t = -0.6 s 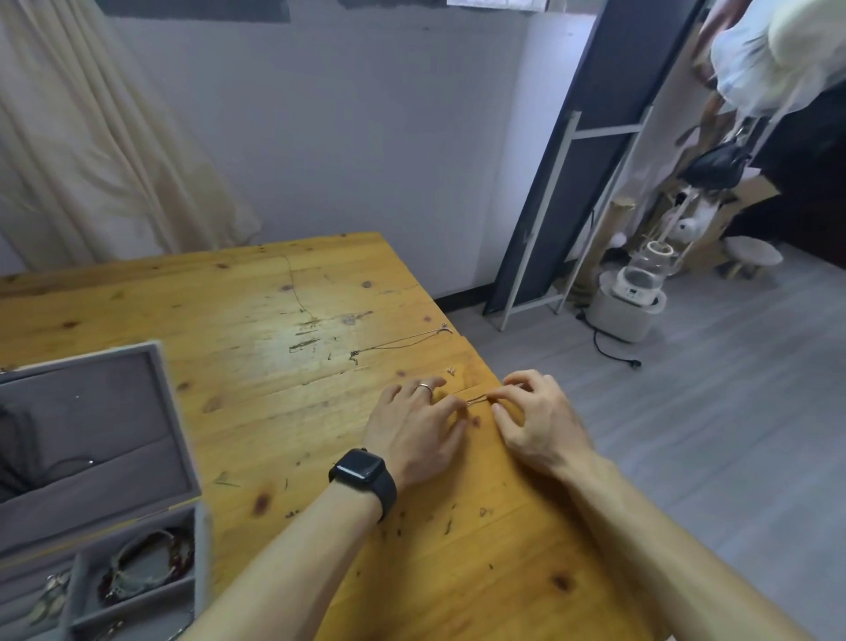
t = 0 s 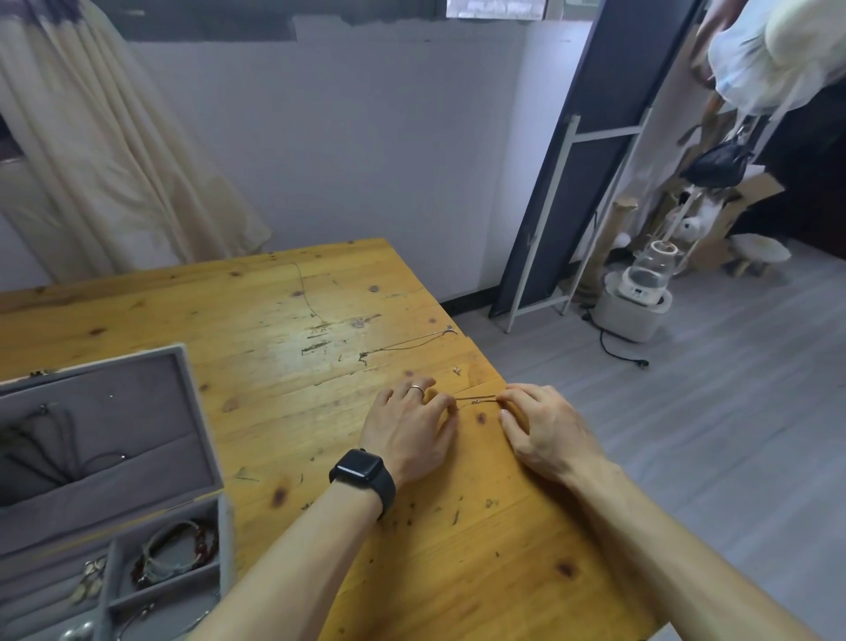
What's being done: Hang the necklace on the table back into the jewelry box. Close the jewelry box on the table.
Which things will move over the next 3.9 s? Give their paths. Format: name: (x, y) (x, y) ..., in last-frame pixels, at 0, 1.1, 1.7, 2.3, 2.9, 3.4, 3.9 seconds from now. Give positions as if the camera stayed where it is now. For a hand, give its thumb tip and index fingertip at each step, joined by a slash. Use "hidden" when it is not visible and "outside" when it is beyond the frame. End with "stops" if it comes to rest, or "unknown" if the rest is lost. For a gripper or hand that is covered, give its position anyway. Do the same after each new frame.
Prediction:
gray jewelry box with hinged lid: (103, 522) (103, 522) (125, 529) (116, 553) (135, 594) stops
left hand: (457, 412)/(453, 397) outside outside outside outside outside outside
right hand: (501, 409)/(499, 396) outside outside outside outside outside outside

